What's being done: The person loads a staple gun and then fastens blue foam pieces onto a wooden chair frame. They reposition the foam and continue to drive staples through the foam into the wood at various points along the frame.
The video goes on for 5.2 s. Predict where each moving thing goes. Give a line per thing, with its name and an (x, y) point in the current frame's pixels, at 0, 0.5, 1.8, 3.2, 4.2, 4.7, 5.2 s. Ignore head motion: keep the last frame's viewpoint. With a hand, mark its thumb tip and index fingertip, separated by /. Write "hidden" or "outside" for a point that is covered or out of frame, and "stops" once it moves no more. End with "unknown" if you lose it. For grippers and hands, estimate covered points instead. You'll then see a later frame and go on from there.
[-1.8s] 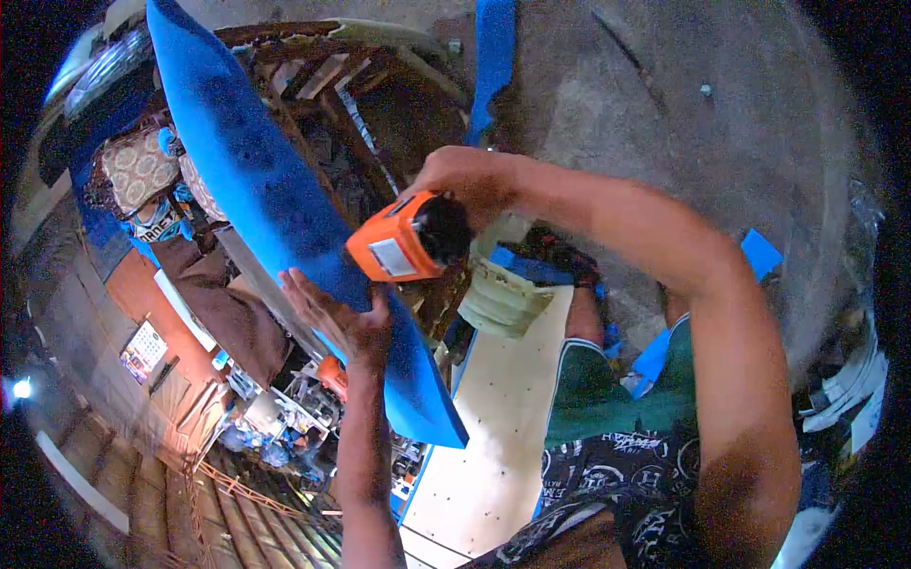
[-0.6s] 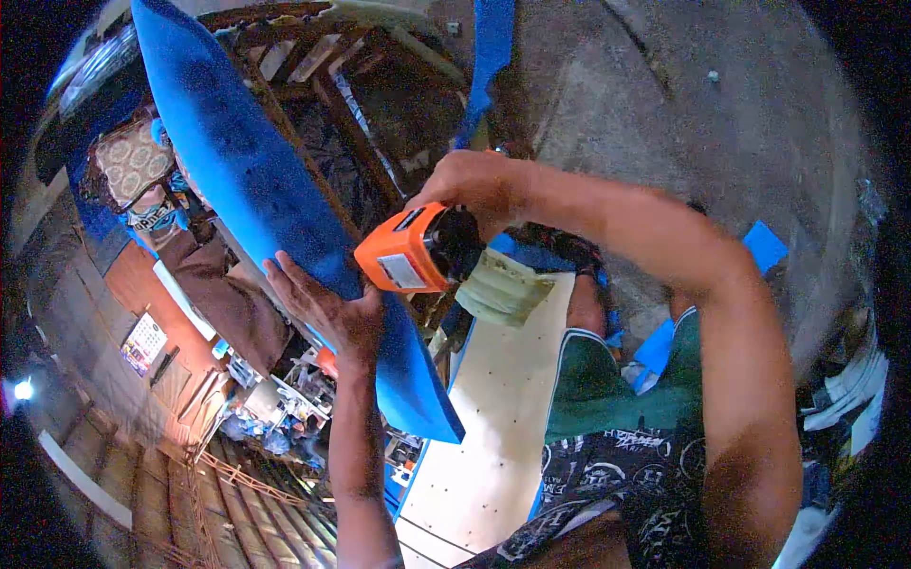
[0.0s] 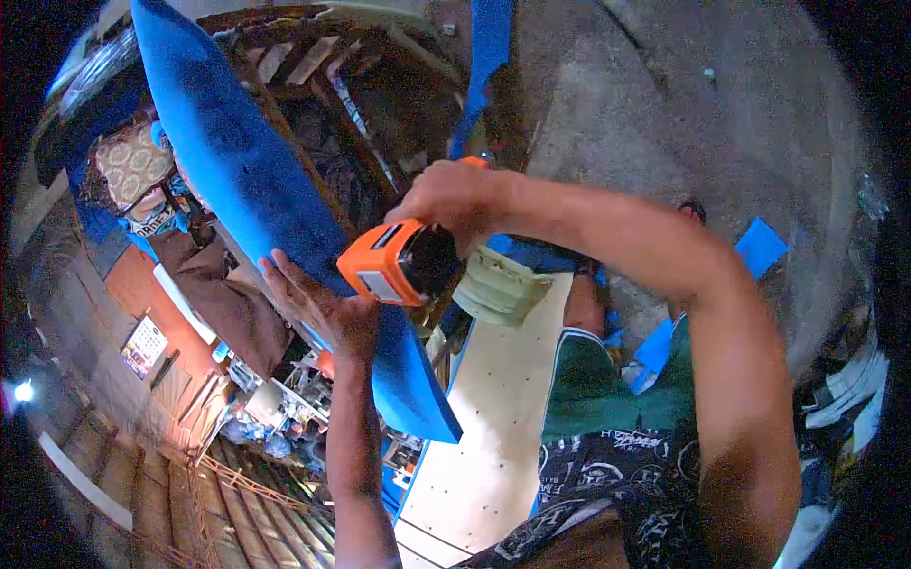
orange pneumatic staple gun: (400, 262) (661, 279) (405, 274) (400, 278) (414, 289) (444, 293) (663, 259)
long blue foam sheet: (263, 202) (299, 212) (269, 218) (276, 225) (275, 223) (267, 222) (301, 227)
left hand: (371, 265)/(278, 252) (283, 307)/(274, 287) (361, 278)/(274, 289) (361, 277)/(274, 290) (362, 286)/(284, 297) (377, 301)/(284, 310) (332, 378)/(332, 349)
right hand: (445, 250)/(402, 237) (679, 263)/(661, 268) (440, 271)/(401, 253) (433, 276)/(403, 260) (451, 284)/(411, 269) (466, 292)/(438, 271) (680, 255)/(665, 249)

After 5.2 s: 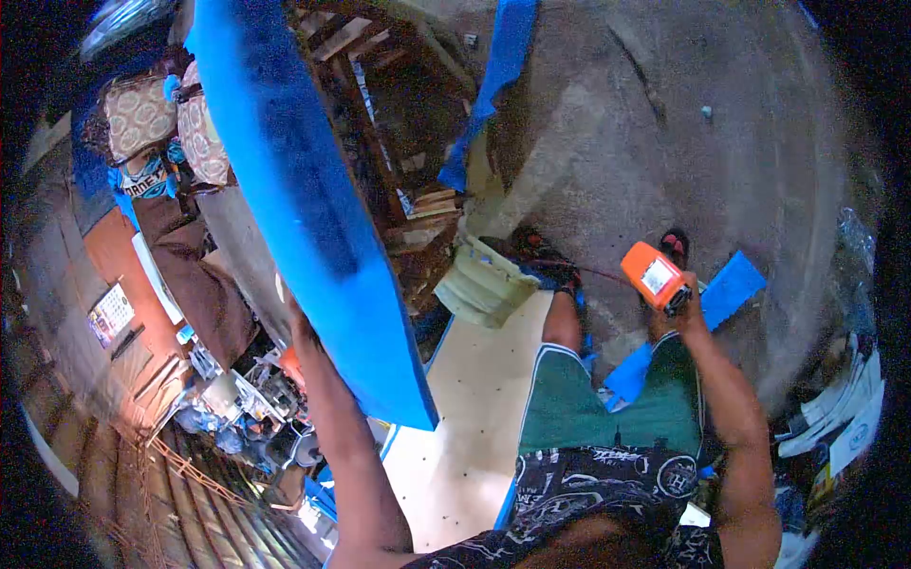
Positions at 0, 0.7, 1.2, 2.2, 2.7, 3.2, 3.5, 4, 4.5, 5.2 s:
orange pneumatic staple gun: (656, 279) (452, 272) (412, 282) (430, 294) (475, 309) (650, 284) (510, 301) (435, 314) (434, 315) (446, 324)
long blue foam sheet: (305, 199) (284, 198) (286, 205) (299, 206) (298, 199) (330, 224) (305, 209) (295, 204) (299, 206) (306, 223)
left hand: (311, 361)/(313, 333) (369, 278)/(277, 279) (357, 271)/(279, 280) (378, 280)/(291, 284) (411, 312)/(309, 293) (317, 298)/(298, 274) (399, 320)/(306, 312) (387, 303)/(305, 309) stops
right hand: (673, 274)/(658, 270) (488, 282)/(449, 246) (446, 291)/(405, 264) (458, 292)/(426, 273) (495, 310)/(471, 288) (662, 294)/(650, 289) (530, 309)/(509, 279) (473, 317)/(436, 292) (476, 317)/(437, 294) (476, 326)/(440, 304)

